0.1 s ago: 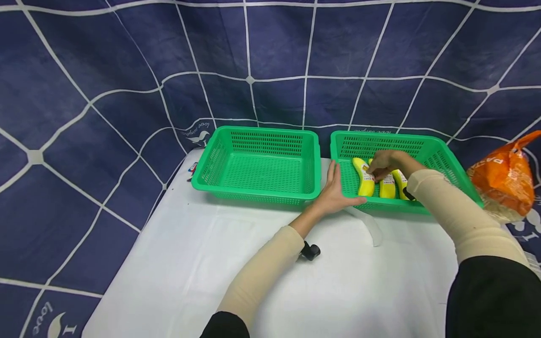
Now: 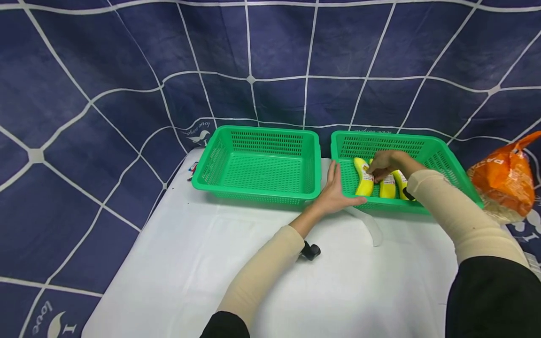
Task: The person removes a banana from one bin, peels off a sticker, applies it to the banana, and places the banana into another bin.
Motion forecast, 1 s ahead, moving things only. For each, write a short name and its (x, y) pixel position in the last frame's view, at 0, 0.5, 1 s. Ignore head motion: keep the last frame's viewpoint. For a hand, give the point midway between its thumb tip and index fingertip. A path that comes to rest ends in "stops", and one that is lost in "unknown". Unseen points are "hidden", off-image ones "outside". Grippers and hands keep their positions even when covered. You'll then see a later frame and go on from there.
right hand: (367, 176) (370, 169) (372, 159)

